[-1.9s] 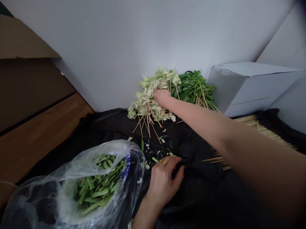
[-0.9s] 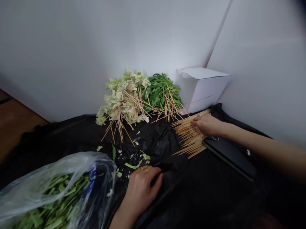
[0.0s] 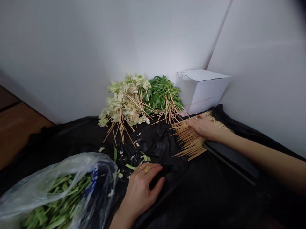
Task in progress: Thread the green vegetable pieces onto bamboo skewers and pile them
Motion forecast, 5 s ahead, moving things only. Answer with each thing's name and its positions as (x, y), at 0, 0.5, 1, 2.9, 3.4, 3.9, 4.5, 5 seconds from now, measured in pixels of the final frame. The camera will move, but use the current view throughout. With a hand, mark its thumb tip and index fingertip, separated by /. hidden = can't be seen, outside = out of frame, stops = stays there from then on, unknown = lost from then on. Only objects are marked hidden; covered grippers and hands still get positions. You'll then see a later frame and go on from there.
white bowl of green vegetable pieces lined with a plastic bag: (55, 202) (55, 202) (55, 202) (77, 200) (136, 192) stops
left hand: (161, 177)/(163, 170) (161, 177)/(162, 175) (143, 210)/(149, 208) (3, 210)/(15, 204) (81, 197)/(82, 196) (133, 172)/(139, 164) (139, 173)/(142, 171) (132, 147)/(134, 145)
right hand: (193, 126)/(188, 127) (162, 151)/(161, 143) (104, 189)/(98, 186) (120, 165)/(117, 157) (165, 163)/(161, 142) (178, 143)/(172, 144) (178, 142)/(169, 141) (149, 163)/(143, 161)

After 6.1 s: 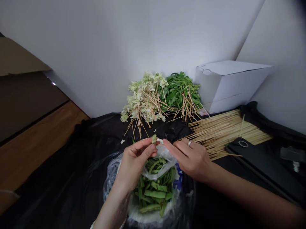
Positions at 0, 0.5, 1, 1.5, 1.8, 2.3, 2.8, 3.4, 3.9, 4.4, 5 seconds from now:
bamboo skewer: hidden hidden hidden hidden hidden (160, 165) (164, 158) (169, 149) (167, 143) stops
green vegetable piece: (154, 139) (154, 142) (158, 145) (153, 144) (163, 151) (162, 165) (164, 159) (172, 149) (166, 143) stops
left hand: (156, 146)/(156, 140) (156, 148)/(153, 143) (160, 152)/(157, 146) (154, 150)/(151, 146) (165, 157)/(163, 152) (148, 177)/(151, 174) (155, 175)/(158, 172) (146, 141)/(144, 138) (149, 143)/(146, 137) (147, 142)/(144, 136) (144, 143)/(143, 135)
right hand: (175, 150)/(164, 141) (175, 151)/(166, 143) (172, 155)/(164, 145) (173, 154)/(167, 145) (171, 158)/(165, 149) (174, 165)/(167, 167) (173, 158)/(168, 161) (179, 151)/(172, 149) (176, 149)/(168, 142) stops

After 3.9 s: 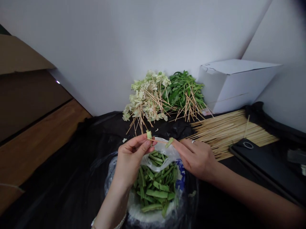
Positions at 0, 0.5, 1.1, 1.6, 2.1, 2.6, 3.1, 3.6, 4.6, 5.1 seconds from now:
bamboo skewer: (170, 142) (169, 142) (169, 142) (169, 143) (169, 146) (169, 149) (167, 150) (167, 150) (169, 145) (168, 145)
green vegetable piece: (169, 142) (169, 142) (169, 142) (168, 143) (168, 146) (167, 149) (165, 151) (166, 150) (168, 147) (167, 147)
green vegetable piece: (149, 135) (146, 135) (147, 135) (148, 136) (150, 139) (151, 143) (157, 148) (158, 148) (159, 143) (158, 145)
left hand: (152, 142)/(149, 135) (150, 140)/(147, 135) (148, 141)/(146, 134) (147, 141)/(144, 137) (150, 145)/(148, 140) (152, 148)/(149, 143) (159, 153)/(156, 148) (146, 172)/(144, 183) (145, 144)/(144, 138) (145, 144)/(144, 140)
right hand: (180, 149)/(171, 141) (180, 148)/(171, 141) (180, 149)/(171, 141) (180, 150)/(170, 143) (181, 152)/(170, 145) (179, 155)/(169, 148) (177, 156)/(168, 150) (177, 154)/(170, 148) (179, 150)/(170, 144) (179, 151)/(169, 145)

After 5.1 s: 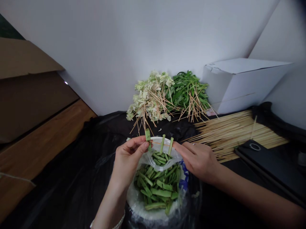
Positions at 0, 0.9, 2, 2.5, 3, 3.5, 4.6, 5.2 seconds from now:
bamboo skewer: (172, 145) (171, 148) (171, 148) (174, 139) (171, 142) (172, 141) (171, 147) (172, 146)
green vegetable piece: (170, 146) (169, 150) (169, 148) (172, 139) (170, 143) (170, 141) (169, 148) (170, 146)
green vegetable piece: (162, 144) (160, 148) (161, 146) (165, 136) (162, 141) (162, 139) (161, 147) (161, 145)
green vegetable piece: (148, 138) (155, 146) (158, 145) (163, 134) (159, 140) (160, 137) (158, 145) (159, 144)
green vegetable piece: hidden hidden hidden (151, 134) (150, 134) (150, 134) (156, 144) (155, 145)
left hand: (149, 143)/(147, 139) (156, 147)/(154, 144) (145, 178)/(149, 182) (153, 139)/(152, 135) (151, 141)/(150, 136) (151, 141)/(150, 135) (157, 148)/(154, 145) (158, 185)/(164, 189)
right hand: (183, 151)/(173, 145) (180, 154)/(172, 147) (180, 153)/(172, 146) (183, 146)/(174, 137) (181, 150)/(172, 142) (183, 148)/(173, 140) (184, 154)/(171, 148) (184, 152)/(172, 145)

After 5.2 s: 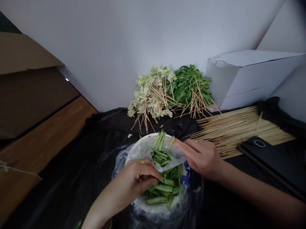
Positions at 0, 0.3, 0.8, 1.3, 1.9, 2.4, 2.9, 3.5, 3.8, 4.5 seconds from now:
bamboo skewer: (173, 142) (173, 142) (179, 135) (173, 140) (173, 140) (172, 141) (171, 143) (173, 142) (174, 138) (177, 139)
green vegetable piece: (171, 142) (171, 142) (177, 135) (171, 141) (171, 141) (170, 142) (168, 144) (171, 142) (172, 139) (175, 139)
green vegetable piece: (162, 141) (162, 141) (168, 132) (163, 140) (162, 139) (161, 141) (161, 142) (162, 140) (164, 137) (165, 136)
green vegetable piece: (160, 140) (160, 139) (165, 130) (160, 139) (160, 138) (159, 140) (158, 141) (160, 139) (161, 136) (163, 135)
green vegetable piece: (156, 141) (156, 141) (161, 132) (156, 141) (156, 140) (156, 141) (156, 142) (157, 141) (158, 136) (159, 137)
green vegetable piece: hidden hidden (159, 157) (148, 134) (147, 134) (147, 135) (153, 137) (154, 137) (155, 134) (156, 135)
green vegetable piece: hidden hidden hidden hidden hidden hidden hidden hidden (163, 177) (145, 139)
left hand: (159, 180)/(166, 184) (166, 182)/(172, 183) (156, 161)/(160, 154) (148, 138)/(147, 133) (147, 137)/(147, 132) (147, 137)/(146, 133) (150, 139)/(147, 128) (162, 191)/(168, 191) (160, 175)/(163, 178) (145, 142)/(146, 138)
right hand: (185, 148)/(174, 141) (185, 148)/(174, 141) (188, 143)/(177, 136) (184, 148)/(173, 141) (183, 147)/(173, 140) (183, 149)/(172, 141) (183, 149)/(171, 142) (184, 147)/(172, 141) (185, 146)/(173, 139) (188, 146)/(177, 138)

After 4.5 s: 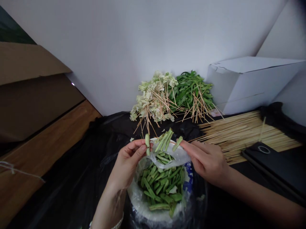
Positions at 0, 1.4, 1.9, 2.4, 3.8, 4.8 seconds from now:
bamboo skewer: (179, 144) (174, 150) (173, 146) (154, 133) (118, 128) (119, 131)
green vegetable piece: (177, 144) (172, 151) (167, 147) (134, 127) hidden hidden
green vegetable piece: (168, 141) (163, 150) (158, 145) (127, 122) hidden hidden
green vegetable piece: (165, 139) (161, 149) (155, 144) (124, 120) hidden hidden
green vegetable piece: (162, 141) (158, 150) (152, 146) (119, 121) hidden hidden
green vegetable piece: (159, 139) (156, 148) (151, 142) (117, 120) hidden hidden
green vegetable piece: (148, 143) (155, 143) (149, 136) (115, 118) hidden hidden
left hand: (148, 146)/(149, 143) (154, 148)/(150, 139) (149, 144)/(146, 139) (155, 138)/(152, 127) (124, 128)/(120, 126) (155, 168)/(162, 167)
right hand: (191, 151)/(180, 143) (187, 156)/(174, 150) (186, 153)/(175, 145) (187, 150)/(178, 147) (183, 146)/(178, 138) (205, 135)/(203, 137)

